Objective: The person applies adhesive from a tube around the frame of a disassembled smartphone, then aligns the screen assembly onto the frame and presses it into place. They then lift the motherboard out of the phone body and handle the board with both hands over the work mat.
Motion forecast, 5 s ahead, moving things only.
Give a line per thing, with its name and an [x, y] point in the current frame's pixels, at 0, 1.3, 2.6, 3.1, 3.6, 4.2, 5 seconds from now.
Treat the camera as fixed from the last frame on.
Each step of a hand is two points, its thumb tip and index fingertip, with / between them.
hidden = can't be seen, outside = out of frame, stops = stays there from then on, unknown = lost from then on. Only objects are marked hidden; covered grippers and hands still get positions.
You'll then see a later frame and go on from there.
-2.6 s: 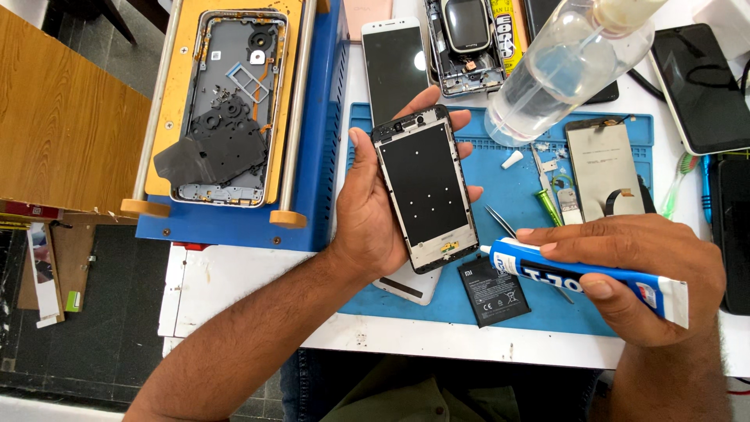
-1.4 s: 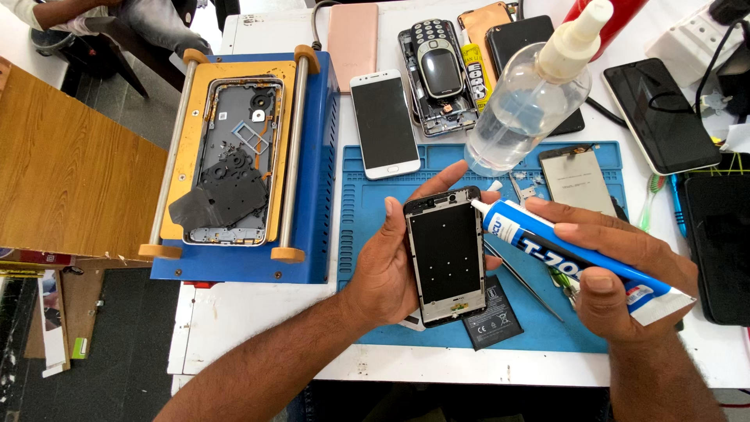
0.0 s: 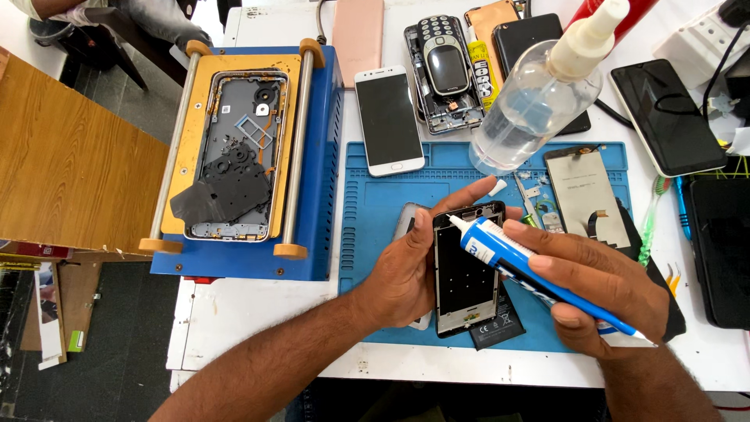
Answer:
black smartphone frame: [466, 270] [463, 252] [454, 238] [441, 229] [425, 221] [412, 216] [401, 211]
blue and white T-7000 glue tube: [548, 279] [573, 254] [552, 257] [546, 259] [545, 265] [550, 274] [561, 288]
left hand: [417, 204]/[489, 182] [397, 194]/[463, 161] [387, 195]/[440, 149] [374, 189]/[423, 142] [357, 185]/[407, 132] [342, 176]/[397, 122] [329, 174]/[386, 120]
right hand: [552, 300]/[535, 251] [568, 266]/[562, 224] [544, 267]/[539, 227] [541, 269]/[534, 232] [540, 271]/[530, 236] [548, 267]/[535, 241] [553, 274]/[540, 251]

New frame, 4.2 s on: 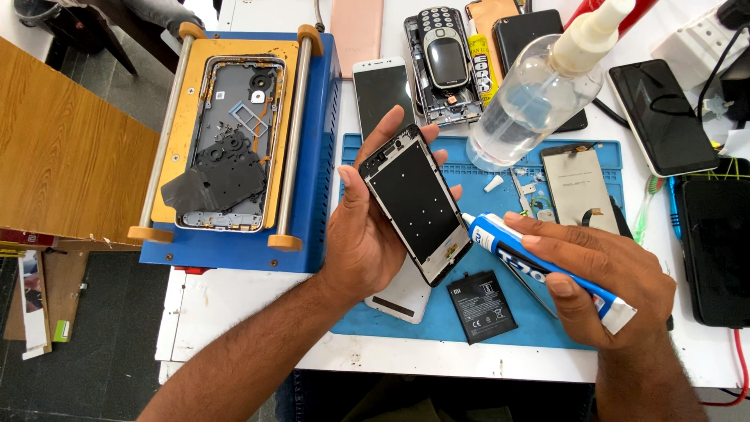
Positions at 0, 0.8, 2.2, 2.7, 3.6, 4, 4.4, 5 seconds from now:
black smartphone frame: [416, 206] [406, 200] [418, 240] [413, 232] [426, 266] stops
blue and white T-7000 glue tube: [547, 270] [557, 284] [636, 284] [661, 207] [646, 194] [642, 187] [481, 201] [422, 194]
left hand: [340, 166]/[397, 113] [327, 163]/[386, 110] [357, 162]/[436, 150] [382, 160]/[434, 153] [410, 171]/[419, 151] [455, 206]/[422, 156] [462, 222]/[469, 174] [407, 187]/[435, 178]
right hand: [545, 262]/[532, 237] [550, 270]/[538, 246] [649, 266]/[629, 222] [730, 211]/[656, 199] outside/[647, 195] [728, 183]/[654, 184] [540, 199]/[502, 195] [509, 210]/[483, 191]

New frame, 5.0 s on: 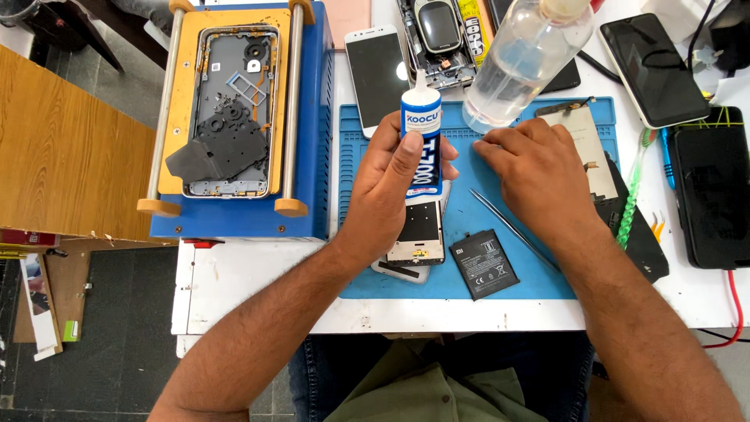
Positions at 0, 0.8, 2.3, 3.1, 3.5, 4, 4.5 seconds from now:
blue and white T-7000 glue tube: [422, 143] [464, 180] [447, 183] [447, 183] [447, 179] [456, 193] [463, 190]
small white glue cap: hidden [559, 136] [500, 188] [497, 190] [519, 172] [534, 165] [548, 170]
left hand: [408, 135]/[434, 128] [476, 190]/[473, 159] [480, 201]/[481, 188] [478, 202]/[476, 193] [478, 201]/[478, 188] [491, 213]/[477, 206] [476, 209]/[467, 179]
right hand: [506, 163]/[481, 146] [579, 130]/[566, 128] [516, 190]/[519, 172] [515, 190]/[515, 173] [537, 167]/[536, 160] [556, 158]/[552, 156] [569, 165]/[564, 146]

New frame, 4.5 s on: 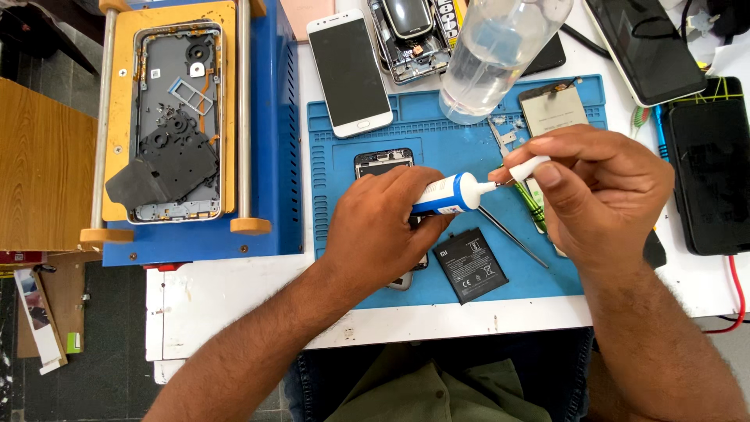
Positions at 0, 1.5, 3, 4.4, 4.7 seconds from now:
blue and white T-7000 glue tube: [436, 197] [436, 193] [433, 147] [442, 172] [459, 187]
small white glue cap: [529, 169] [520, 167] [541, 150] hidden hidden
left hand: [452, 216]/[439, 184] [448, 213]/[433, 183] [385, 146]/[403, 112] [404, 180]/[410, 116] [431, 199]/[453, 153]
right hand: [547, 170]/[542, 147] [531, 168]/[534, 149] [521, 156]/[530, 143] [539, 145]/[520, 175] [512, 207]/[485, 160]

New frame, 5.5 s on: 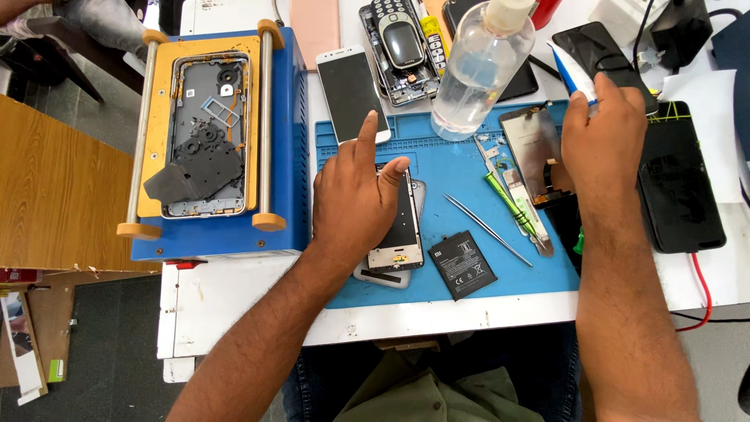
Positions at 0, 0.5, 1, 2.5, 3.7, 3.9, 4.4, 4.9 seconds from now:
black smartphone frame: [398, 223] [398, 223] [391, 214] [406, 164] [423, 190] [423, 185] [394, 166] [402, 154]
blue and white T-7000 glue tube: [572, 75] [558, 80] [551, 47] stops
screen assembly with flex cable: [537, 152] [537, 152] [537, 152] [537, 152] [535, 144] [540, 145] [572, 137] [562, 122]
left hand: [407, 162]/[369, 116] [399, 160]/[366, 128] [395, 155]/[368, 124] [335, 129]/[375, 99] [384, 147]/[444, 141] [381, 147]/[441, 138] [339, 132]/[388, 102] [344, 132]/[382, 98]
right hand: [579, 99]/[596, 81] [566, 102]/[590, 93] [426, 286]/[406, 215] [491, 236]/[511, 107] [522, 159]/[568, 148] [527, 155]/[580, 139] [570, 140]/[544, 115] [598, 118]/[532, 97]

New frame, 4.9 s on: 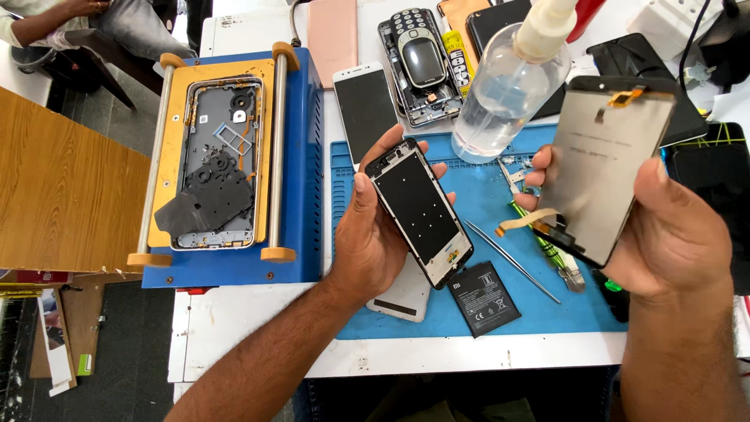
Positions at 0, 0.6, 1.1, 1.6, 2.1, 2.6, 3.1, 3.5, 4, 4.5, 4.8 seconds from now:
black smartphone frame: [418, 213] [415, 215] [403, 203] [393, 195] [410, 203] [441, 223] [449, 231] [451, 239] [463, 257] stops
screen assembly with flex cable: [604, 168] [570, 217] [585, 203] [526, 211] [502, 223] [496, 228] [483, 235] [494, 240] [500, 252] [490, 276] [499, 285]
left hand: [356, 173]/[399, 131] [345, 182]/[390, 134] [327, 174]/[366, 125] [313, 177]/[348, 123] [350, 205]/[369, 138] [394, 210]/[420, 158] [411, 212]/[433, 162] [419, 218]/[450, 172] [427, 197]/[477, 188] [425, 198]/[474, 193] [425, 190]/[474, 186]
right hand: [650, 170]/[567, 132] [571, 291]/[581, 136] [570, 275]/[593, 136] [509, 276]/[547, 141] [491, 274]/[521, 146] [480, 277]/[529, 136] [472, 285]/[522, 136] [477, 290]/[500, 168] [489, 279]/[522, 191] [501, 233]/[522, 208] [520, 214]/[509, 203]

